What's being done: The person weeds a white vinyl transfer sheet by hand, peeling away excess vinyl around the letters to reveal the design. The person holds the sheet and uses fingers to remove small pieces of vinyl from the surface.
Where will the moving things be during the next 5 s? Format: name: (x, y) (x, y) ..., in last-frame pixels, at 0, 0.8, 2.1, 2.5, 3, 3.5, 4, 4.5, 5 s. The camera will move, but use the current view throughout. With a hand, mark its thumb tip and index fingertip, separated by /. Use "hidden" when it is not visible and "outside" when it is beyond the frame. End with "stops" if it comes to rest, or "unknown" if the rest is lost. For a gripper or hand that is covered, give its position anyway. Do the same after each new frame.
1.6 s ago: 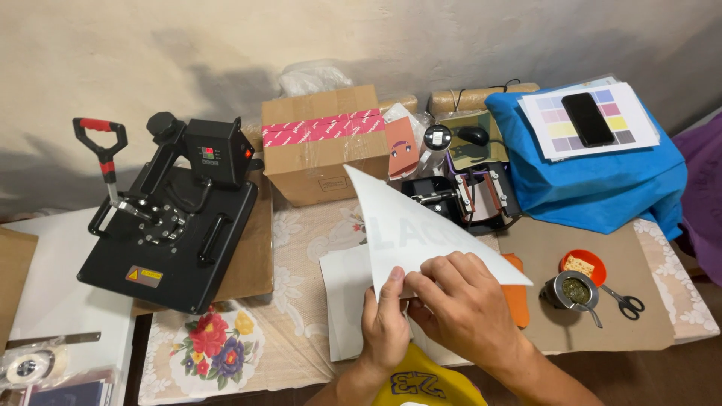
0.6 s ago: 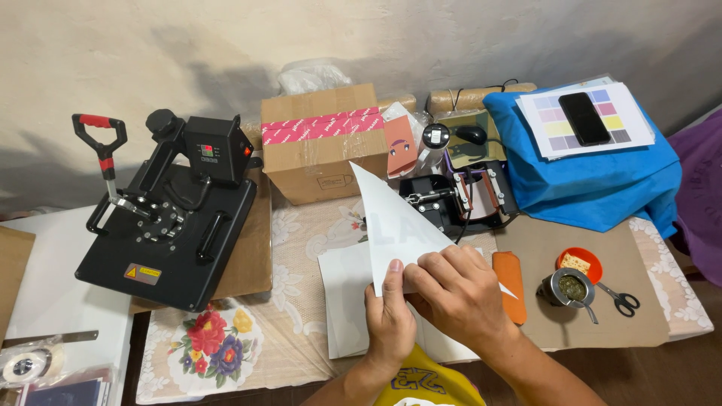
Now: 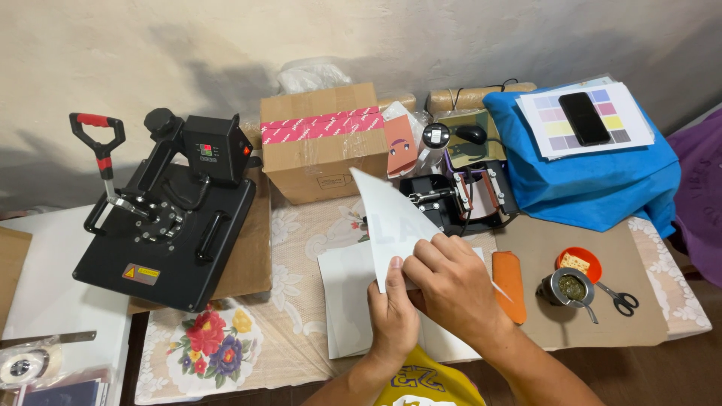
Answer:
white transfer sheet with Lacoste logo: (397, 229) (402, 228) (402, 224) (399, 228) (406, 237) (402, 238) (404, 240) stops
left hand: (394, 261)/(411, 286) (396, 265)/(410, 286) (389, 257)/(393, 291) (386, 258)/(414, 263) (381, 257)/(409, 279) (378, 262)/(401, 294) (393, 264)/(398, 294) (391, 265)/(402, 277) (391, 263)/(402, 262)
right hand: (409, 257)/(420, 276) (406, 257)/(422, 277) (396, 277)/(419, 277) (410, 276)/(417, 269) (409, 281)/(418, 284) (416, 297)/(413, 288) (432, 289)/(427, 287) (431, 294)/(429, 291) (438, 299)/(430, 293)

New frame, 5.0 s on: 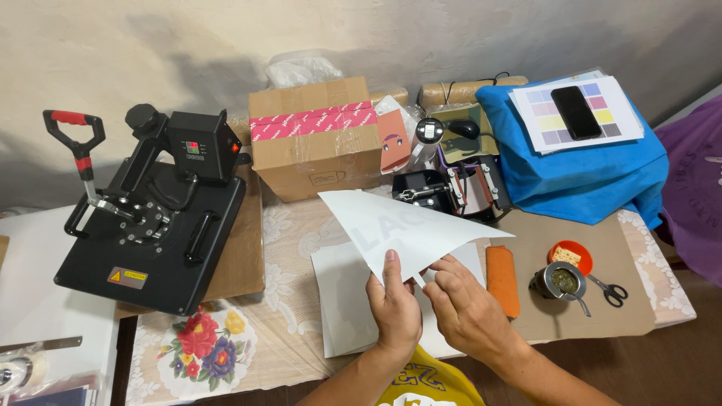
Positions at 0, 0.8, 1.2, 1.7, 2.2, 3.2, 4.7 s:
white transfer sheet with Lacoste logo: (406, 231) (404, 221) (412, 222) (424, 206) (411, 215) (390, 226) (377, 215)
left hand: (388, 256)/(398, 255) (380, 259)/(382, 253) (366, 285)/(390, 253) (422, 270)/(444, 287) (424, 267)/(406, 306) (398, 254)/(399, 246) (386, 248)/(383, 235)
right hand: (437, 291)/(428, 286) (471, 269)/(504, 256) (484, 256)/(475, 261) (467, 261)/(459, 261) (442, 262)/(449, 268) (421, 249)/(428, 266) (403, 242)/(410, 260)

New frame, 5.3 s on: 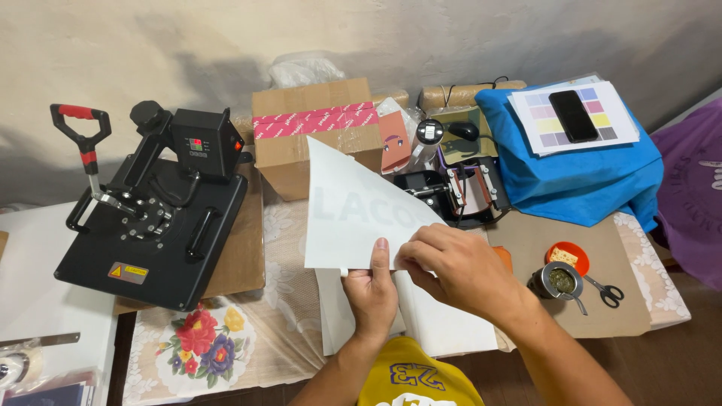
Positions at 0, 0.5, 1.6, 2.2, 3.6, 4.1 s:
white transfer sheet with Lacoste logo: (367, 212) (394, 204) (384, 208) (375, 207) (394, 233) (390, 230)
left hand: (380, 244)/(380, 232) (383, 242)/(377, 283) (388, 241)/(383, 284) (382, 239)/(398, 255) (396, 246)/(391, 234) (393, 245)/(406, 263)
right hand: (404, 261)/(406, 262) (390, 264)/(408, 260) (402, 264)/(413, 265) (409, 255)/(403, 256) (429, 273)/(421, 273) (426, 281)/(418, 278)

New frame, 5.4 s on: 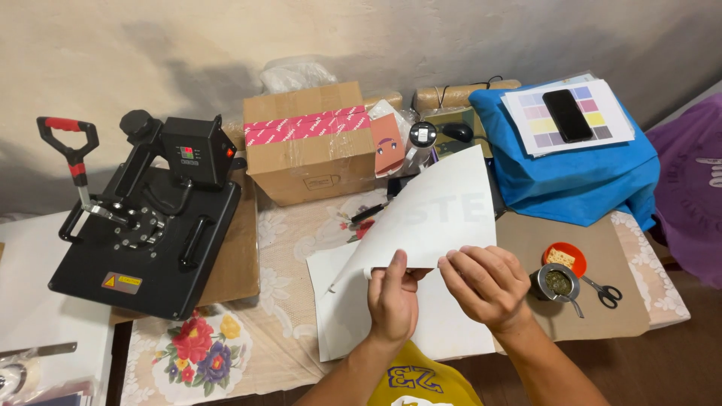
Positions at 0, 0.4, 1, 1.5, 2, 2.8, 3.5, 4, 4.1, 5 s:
white transfer sheet with Lacoste logo: (423, 217) (392, 220) (401, 222) (391, 222) (390, 221) (396, 221) (388, 221) (387, 221) (384, 220) (400, 222)
left hand: (401, 252)/(424, 253) (413, 256)/(411, 288) (413, 251)/(408, 287) (401, 246)/(414, 250) (407, 247)/(420, 275) (409, 249)/(424, 269) (403, 247)/(410, 282) (395, 246)/(407, 245) (398, 247)/(414, 261) (409, 246)/(409, 279)
right hand: (450, 259)/(440, 261) (445, 249)/(438, 261) (426, 250)/(428, 262) (437, 253)/(441, 276) (418, 248)/(427, 267) (430, 247)/(435, 270) (422, 249)/(427, 268) (428, 260)/(432, 272) (420, 277)/(431, 268) (414, 281)/(431, 267)

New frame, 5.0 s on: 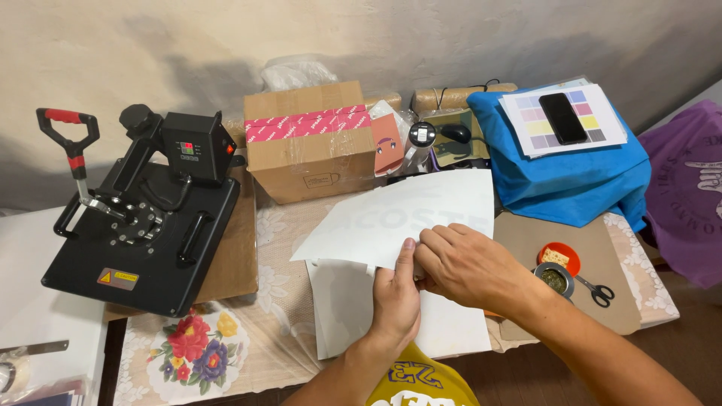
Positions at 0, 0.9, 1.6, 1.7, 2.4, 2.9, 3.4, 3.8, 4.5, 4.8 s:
white transfer sheet with Lacoste logo: (400, 218) (394, 215) (398, 222) (393, 219) (384, 225) (379, 225) (373, 218) (386, 216) (424, 220) (439, 209)
left hand: (409, 242)/(409, 274) (414, 244)/(419, 278) (403, 242)/(410, 234) (408, 243)/(421, 245) (396, 245)/(399, 238) (388, 246)/(384, 234) (384, 246)/(382, 233) (386, 246)/(381, 228) (418, 257)/(412, 227) (407, 311)/(419, 247)
right hand: (414, 276)/(430, 262) (423, 268)/(433, 265) (430, 268)/(428, 261) (428, 267)/(425, 261) (424, 268)/(425, 276) (423, 276)/(416, 274) (423, 289)/(413, 274) (425, 312)/(417, 289) (514, 227)/(495, 206) (500, 220)/(497, 201)

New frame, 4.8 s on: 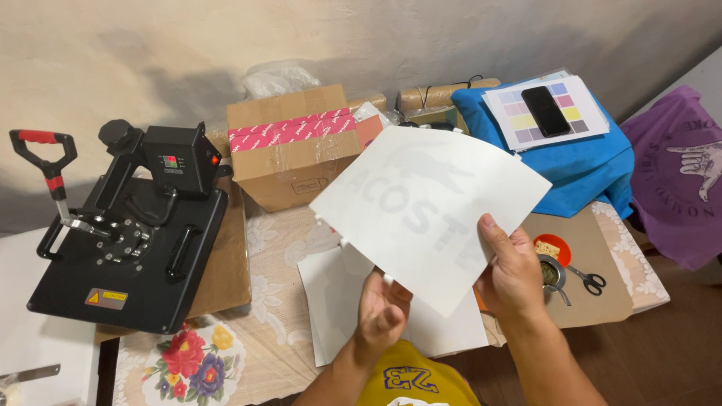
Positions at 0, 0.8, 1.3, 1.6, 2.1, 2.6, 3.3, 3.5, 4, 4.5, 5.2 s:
white transfer sheet with Lacoste logo: (426, 209) (448, 220) (450, 235) (430, 222) (427, 228) (421, 225) (413, 221) (416, 227) (406, 221) (411, 224) (414, 218)
left hand: (398, 314)/(408, 248) (412, 268)/(414, 246) (413, 263)/(427, 250) (403, 253)/(418, 244) (402, 253)/(420, 248) (399, 254)/(420, 260) (391, 254)/(407, 246) (392, 256)/(413, 254) (383, 253)/(400, 244) (389, 255)/(407, 251) (394, 253)/(415, 260)
right hand: (486, 216)/(484, 198) (480, 247)/(489, 212) (450, 282)/(456, 285) (419, 260)/(431, 267) (416, 248)/(427, 267) (412, 249)/(423, 267) (408, 250)/(421, 266) (412, 250)/(420, 267) (422, 259)/(428, 268) (408, 283)/(412, 270) (406, 282)/(415, 268)

